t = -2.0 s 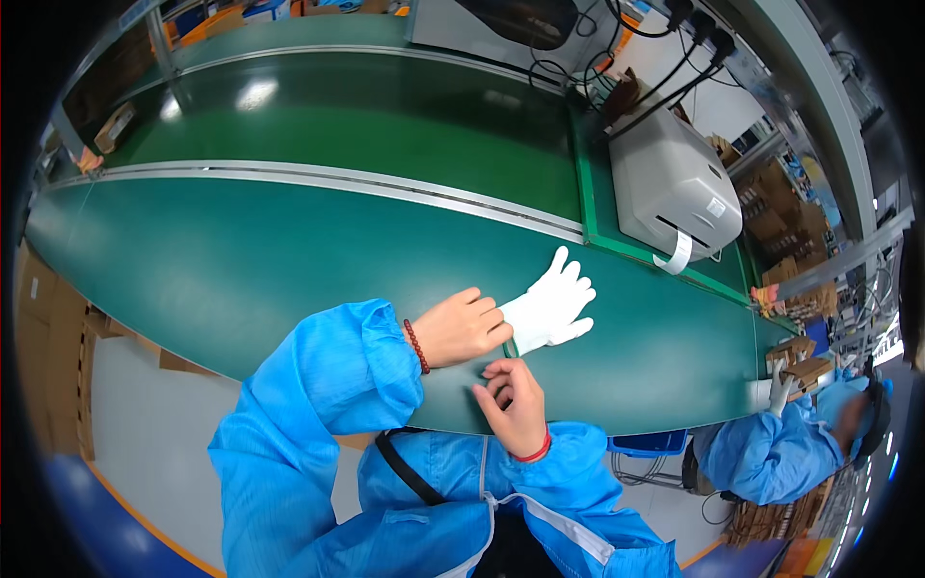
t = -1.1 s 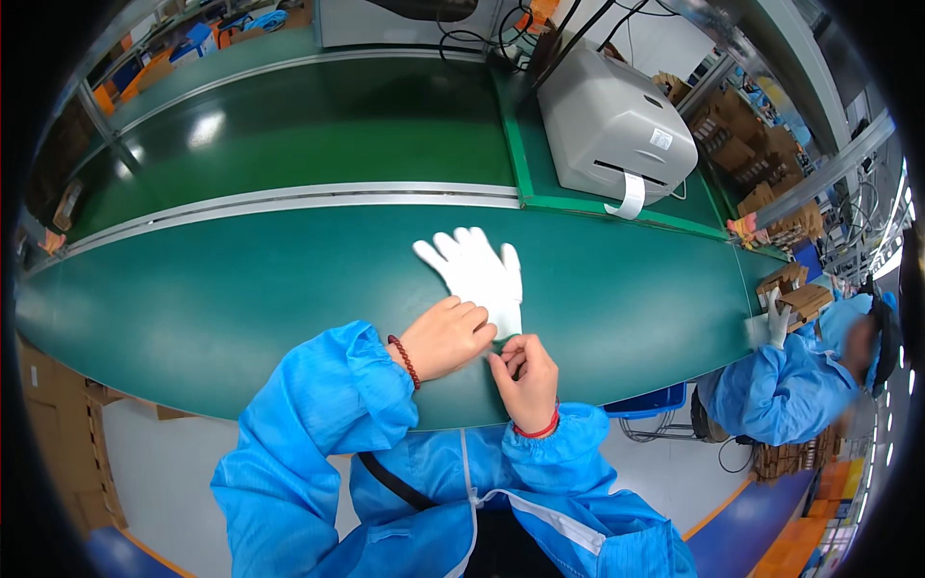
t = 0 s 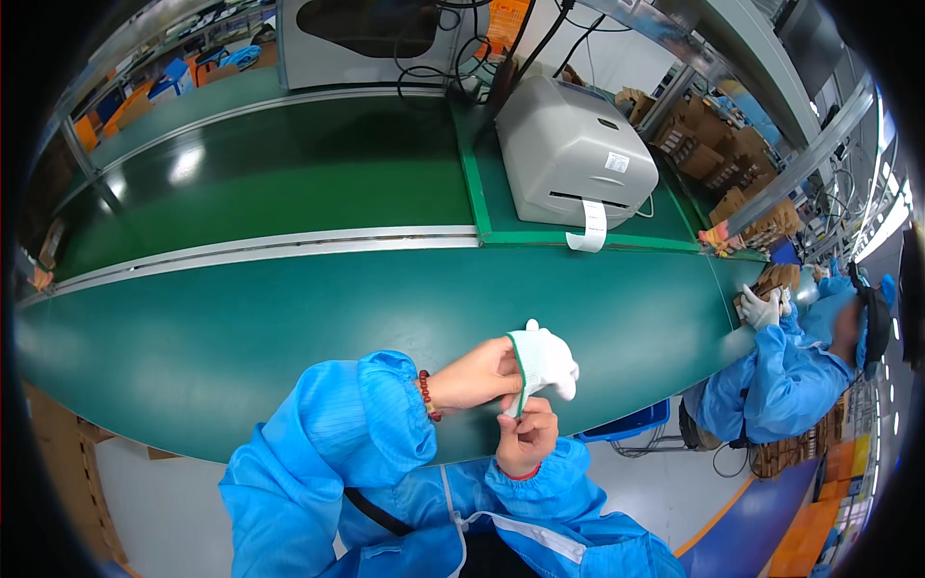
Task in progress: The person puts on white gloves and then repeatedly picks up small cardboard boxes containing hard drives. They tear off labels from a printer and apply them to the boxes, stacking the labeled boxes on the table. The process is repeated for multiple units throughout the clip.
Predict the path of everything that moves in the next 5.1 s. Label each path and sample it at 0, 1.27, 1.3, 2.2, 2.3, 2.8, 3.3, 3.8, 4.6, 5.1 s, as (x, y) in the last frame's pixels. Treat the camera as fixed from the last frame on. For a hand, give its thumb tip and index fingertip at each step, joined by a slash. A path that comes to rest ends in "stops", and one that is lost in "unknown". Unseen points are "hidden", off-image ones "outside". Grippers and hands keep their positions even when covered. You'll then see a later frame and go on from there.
white work glove: (542, 361) (477, 330) (476, 330) hidden hidden hidden hidden hidden hidden hidden
white barcode label: hidden hidden hidden hidden hidden (599, 229) (597, 260) (593, 291) (546, 285) (555, 292)
left hand: (536, 374)/(553, 351) (519, 330)/(533, 312) (520, 329)/(536, 309) (505, 387)/(517, 348) (498, 407)/(511, 369) (489, 483)/(514, 452) (486, 483)/(512, 453) (438, 521)/(463, 514) (447, 530)/(461, 518) (452, 521)/(466, 514)
right hand: (494, 409)/(516, 426) (448, 425)/(476, 432) (447, 426)/(476, 433) (518, 407)/(522, 402) (523, 390)/(527, 384) (604, 239)/(607, 216) (624, 245)/(612, 263) (600, 257)/(589, 282) (566, 276)/(552, 283) (571, 273)/(555, 285)

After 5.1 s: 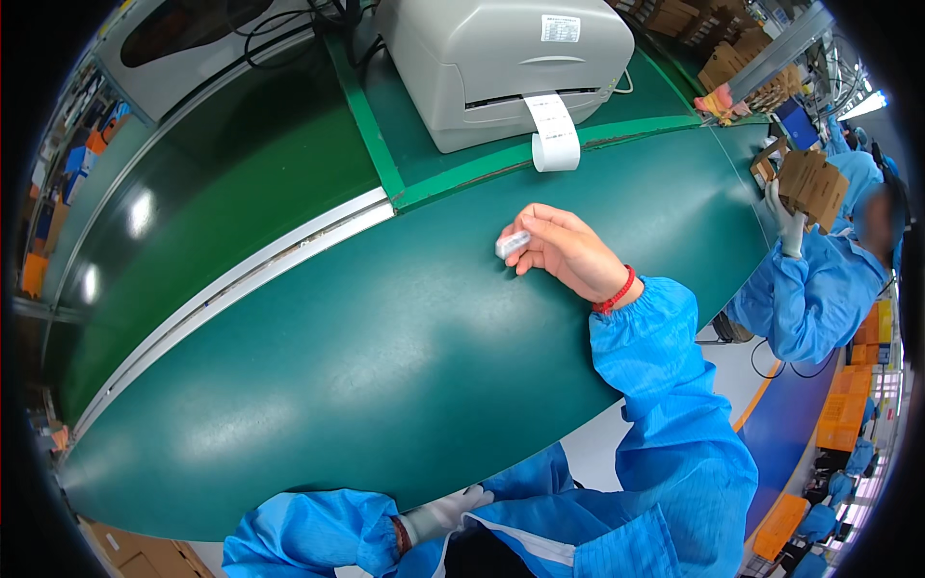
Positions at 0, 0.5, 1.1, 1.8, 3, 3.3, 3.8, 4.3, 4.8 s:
stack of open cardboard boxes with devices: (811, 188) (811, 188) (811, 188) (811, 188) (811, 188) (811, 188) (653, 177) (445, 470) (448, 464)
white barcode label: (512, 244) (540, 257) (545, 243) (549, 239) (548, 249) hidden hidden hidden hidden
left hand: (477, 506)/(488, 496) (480, 509)/(495, 496) (483, 496)/(483, 497) (480, 489)/(472, 502) (474, 495)/(466, 492) (460, 488)/(463, 483) (483, 508)/(502, 497) (462, 538)/(484, 563) (458, 535)/(476, 567)
right hand: (528, 213)/(510, 234) (525, 230)/(533, 241) (533, 219)/(527, 216) (540, 208)/(523, 217) (570, 243)/(566, 239) (746, 203)/(816, 204) (710, 194)/(730, 168) (528, 505)/(581, 441) (518, 502)/(568, 441)

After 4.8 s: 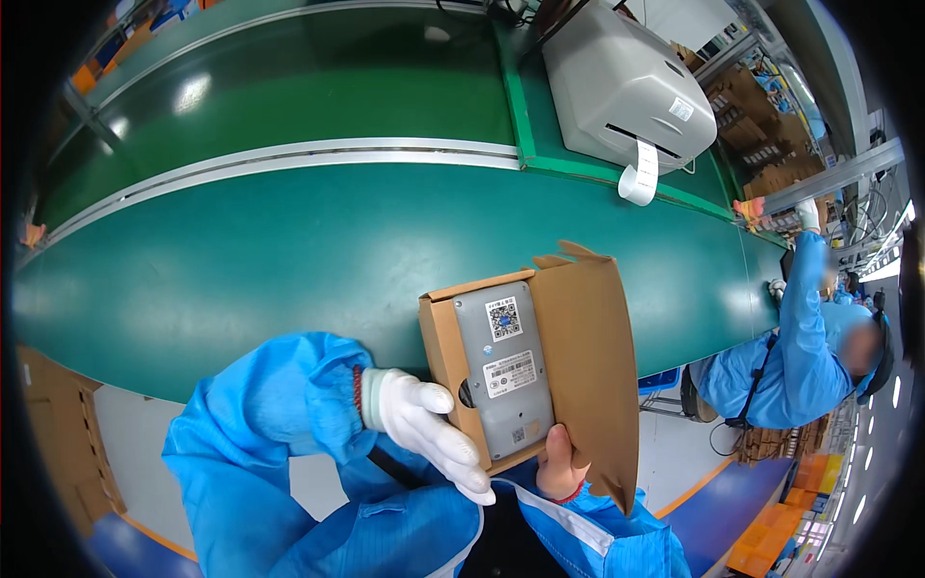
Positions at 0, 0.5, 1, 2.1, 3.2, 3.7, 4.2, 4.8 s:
stack of open cardboard boxes with devices: (503, 370) (528, 368) (532, 363) (509, 338) (525, 351) (522, 351) stops
white barcode label: hidden hidden (554, 136) (507, 314) (488, 316) (499, 314) (511, 314) (510, 315)
white barcode label: hidden hidden hidden hidden (637, 180) (672, 191) (518, 353) (519, 348)
left hand: (467, 462)/(490, 492) (511, 463)/(547, 490) (498, 443)/(522, 419) (507, 421)/(529, 430) (495, 410)/(513, 423) (504, 410)/(520, 429) stops
right hand: (545, 431)/(603, 381) (615, 352)/(612, 304) (557, 245)/(577, 154) (524, 314)/(529, 305) (643, 189)/(648, 172) (691, 198)/(691, 194) (543, 344)/(552, 336) (530, 345)/(549, 332)

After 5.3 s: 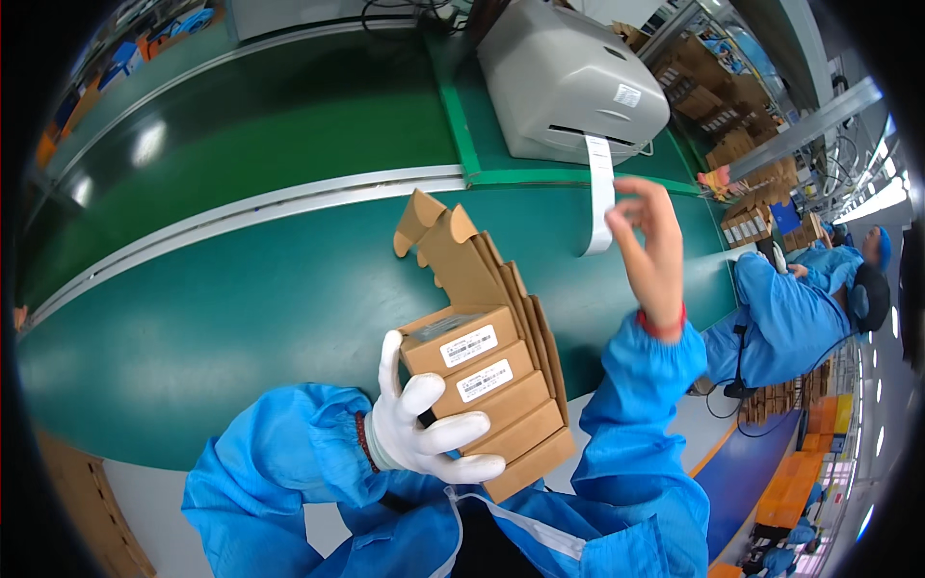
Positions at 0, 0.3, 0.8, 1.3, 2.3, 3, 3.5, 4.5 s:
white barcode label: hidden (597, 164) (619, 153) (513, 408) (499, 410) (488, 401) (496, 412) (490, 411)
white barcode label: hidden hidden hidden hidden hidden (595, 147) (600, 241) (513, 441)
left hand: (488, 434)/(504, 456) (483, 445)/(498, 452) (486, 452)/(505, 454) (481, 437)/(497, 468) (481, 425)/(494, 457) (476, 448)/(482, 440) (487, 454)/(493, 467) (483, 434)/(496, 477)
right hand: (613, 218)/(618, 190) (611, 176)/(609, 151) (633, 167)/(635, 163) (536, 404)/(552, 394) (526, 390)/(562, 358) (604, 155)/(603, 144) (622, 242)/(619, 238) (537, 408)/(562, 371)

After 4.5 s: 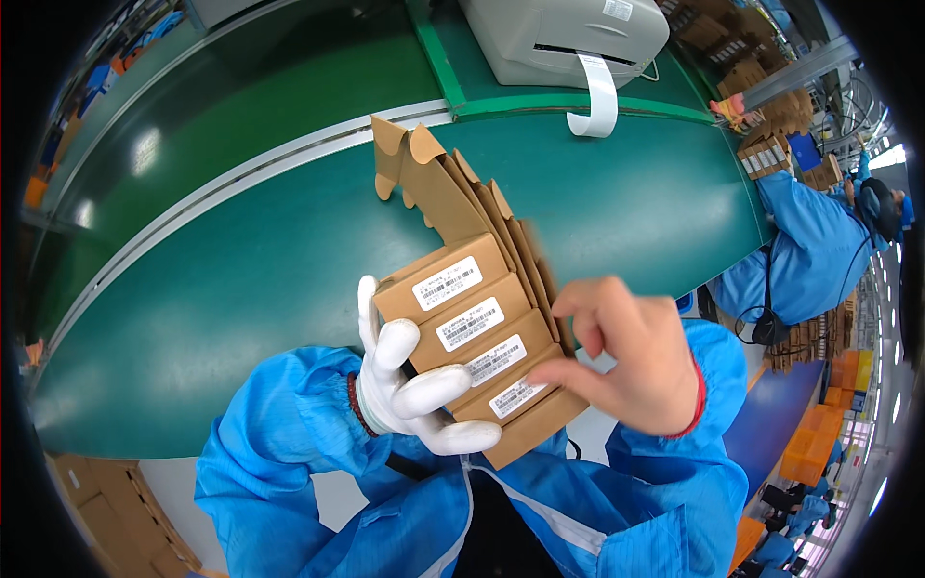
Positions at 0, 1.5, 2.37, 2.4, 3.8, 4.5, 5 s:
stack of open cardboard boxes with devices: (478, 332) (481, 325) (482, 331) (482, 331) (500, 336) (492, 331) (508, 336)
white barcode label: (447, 283) (446, 278) (447, 274) (447, 274) (463, 274) (459, 279) (475, 281)
white barcode label: (470, 324) (467, 318) (472, 317) (472, 317) (488, 324) (485, 325) (499, 329)
white barcode label: (494, 360) (492, 352) (498, 357) (498, 357) (512, 364) (509, 364) (520, 370)
white barcode label: (517, 394) (514, 383) (523, 391) (523, 391) (533, 398) (532, 397) (544, 416)
white barcode label: hidden (589, 67) (543, 434) (543, 432) hidden (546, 439) hidden
left hand: (491, 386)/(501, 438) (489, 394)/(498, 421) (502, 389)/(501, 436) (501, 389)/(502, 436) (490, 369)/(480, 398) (484, 383)/(475, 402) (479, 377)/(466, 403)
right hand: (545, 354)/(571, 308) (598, 71)/(601, 70) (566, 425)/(579, 407) (566, 424)/(578, 405) (600, 456)/(598, 442) (570, 423)/(551, 345) (599, 479)/(573, 431)

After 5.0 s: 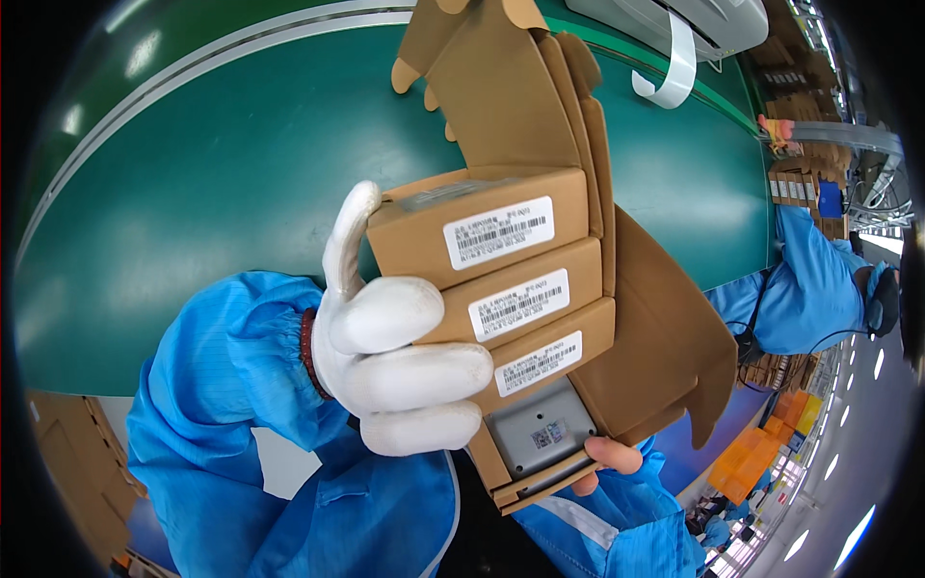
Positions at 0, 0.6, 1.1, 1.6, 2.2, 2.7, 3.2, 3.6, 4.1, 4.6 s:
stack of open cardboard boxes with devices: (517, 306) (516, 304) (492, 306) (510, 293) (527, 301) (534, 295) (519, 305) (472, 313) (468, 292) outside
white barcode label: (499, 233) (499, 234) (465, 243) (491, 238) (518, 251) (520, 239) (498, 235) (455, 237) (449, 207) outside
white barcode label: (519, 303) (518, 302) (488, 306) (511, 309) (537, 315) (539, 306) (518, 305) (474, 305) (470, 270) outside
white barcode label: (538, 364) (538, 359) (510, 361) (541, 422) (551, 418) (561, 414) (548, 391) (498, 360) (493, 324) outside
white barcode label: (550, 420) (558, 442) (530, 406) hidden hidden hidden (564, 429) (514, 407) (507, 371) (359, 1)
white barcode label: hidden hidden (540, 444) hidden hidden hidden (574, 464) (527, 448) (523, 413) (370, 36)
left hand: (479, 360)/(463, 401) (480, 350)/(462, 399) (421, 358)/(408, 370) (434, 347)/(442, 381) (457, 358)/(472, 381) (472, 346)/(480, 376) (464, 364)/(461, 376) (444, 411)/(454, 456) (448, 378)/(456, 383) (272, 75)/(260, 39)
right hand: (584, 486)/(565, 428) (607, 463)/(583, 392) (568, 406)/(572, 285) (585, 467)/(578, 391) (600, 471)/(585, 422) (631, 456)/(605, 388) (615, 437)/(605, 335) (562, 416)/(558, 296) (505, 171)/(501, 89) unknown

